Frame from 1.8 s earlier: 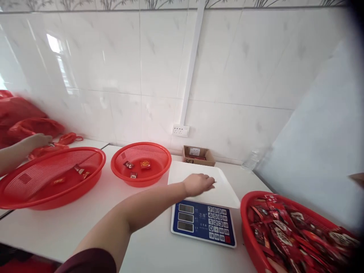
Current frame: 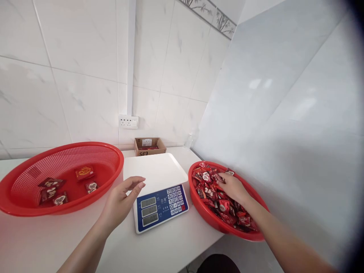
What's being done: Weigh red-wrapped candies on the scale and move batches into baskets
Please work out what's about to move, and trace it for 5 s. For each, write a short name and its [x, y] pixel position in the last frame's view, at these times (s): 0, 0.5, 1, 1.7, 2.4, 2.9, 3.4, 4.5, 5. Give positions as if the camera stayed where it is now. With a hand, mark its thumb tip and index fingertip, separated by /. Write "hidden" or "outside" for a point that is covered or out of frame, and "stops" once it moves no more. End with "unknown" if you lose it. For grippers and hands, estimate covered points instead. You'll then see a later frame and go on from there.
small red candy packet: hidden [181, 167] [153, 174] stops
dark red and white candy packet: [217, 178] [186, 160] [164, 161] [166, 168] [206, 176] hidden hidden hidden hidden
large red and white candy packet: hidden hidden hidden hidden hidden [214, 165] [177, 166] [167, 170] [167, 170]
left hand: [143, 184]/[144, 182] [139, 179]/[142, 177] [129, 176]/[132, 173] [128, 182]/[126, 174] [132, 184]/[130, 175] [133, 185]/[131, 176] [132, 185]/[131, 175] [136, 186]/[135, 176] [135, 187]/[135, 177]
right hand: [219, 180]/[216, 179] [182, 164]/[182, 160] [160, 164]/[163, 165] [167, 167]/[165, 170] [208, 179]/[206, 167] [214, 163]/[212, 163] [184, 160]/[181, 162] [200, 186]/[196, 176] [203, 176]/[202, 174]

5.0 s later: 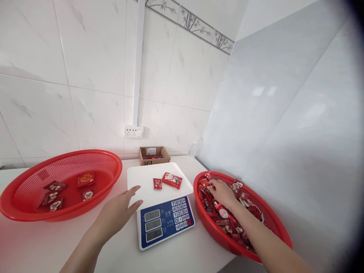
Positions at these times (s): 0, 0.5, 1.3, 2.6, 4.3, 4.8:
right hand: [210, 187]/[208, 185] [214, 182]/[215, 174] [206, 201]/[199, 190] [165, 189]/[164, 180] [217, 208]/[215, 209] [215, 211]/[212, 209]

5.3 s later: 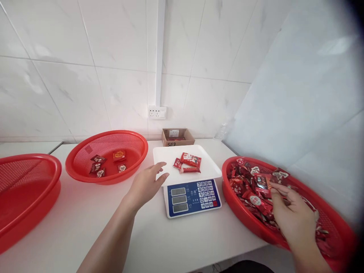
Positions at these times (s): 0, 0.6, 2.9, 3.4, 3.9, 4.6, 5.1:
red candy packet with dark label: [262, 184] [191, 162] [191, 168] [191, 168] [191, 168] [186, 168] [185, 167]
right hand: [275, 190]/[273, 185] [198, 161]/[193, 158] [242, 195]/[240, 190] unknown

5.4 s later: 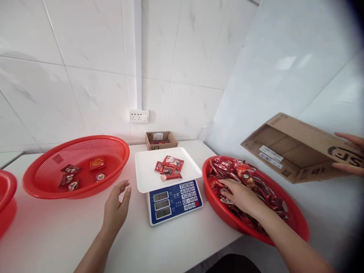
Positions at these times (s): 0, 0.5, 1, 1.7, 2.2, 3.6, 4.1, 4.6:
red candy packet with white emblem: hidden hidden [237, 178] [189, 167] [176, 166] [185, 172] stops
right hand: [224, 189]/[218, 180] [229, 176]/[225, 170] [237, 168]/[232, 168] [194, 162]/[192, 166] [178, 166]/[175, 159] unknown

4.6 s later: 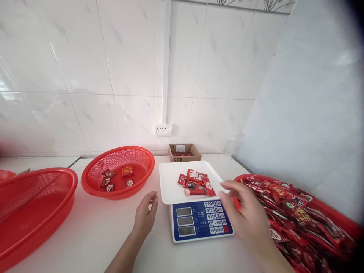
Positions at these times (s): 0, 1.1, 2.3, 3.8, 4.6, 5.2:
right hand: [224, 197]/[222, 189] [206, 188]/[203, 183] [197, 183]/[198, 175] [185, 191]/[185, 185] [199, 186]/[194, 181] [206, 187]/[201, 180]

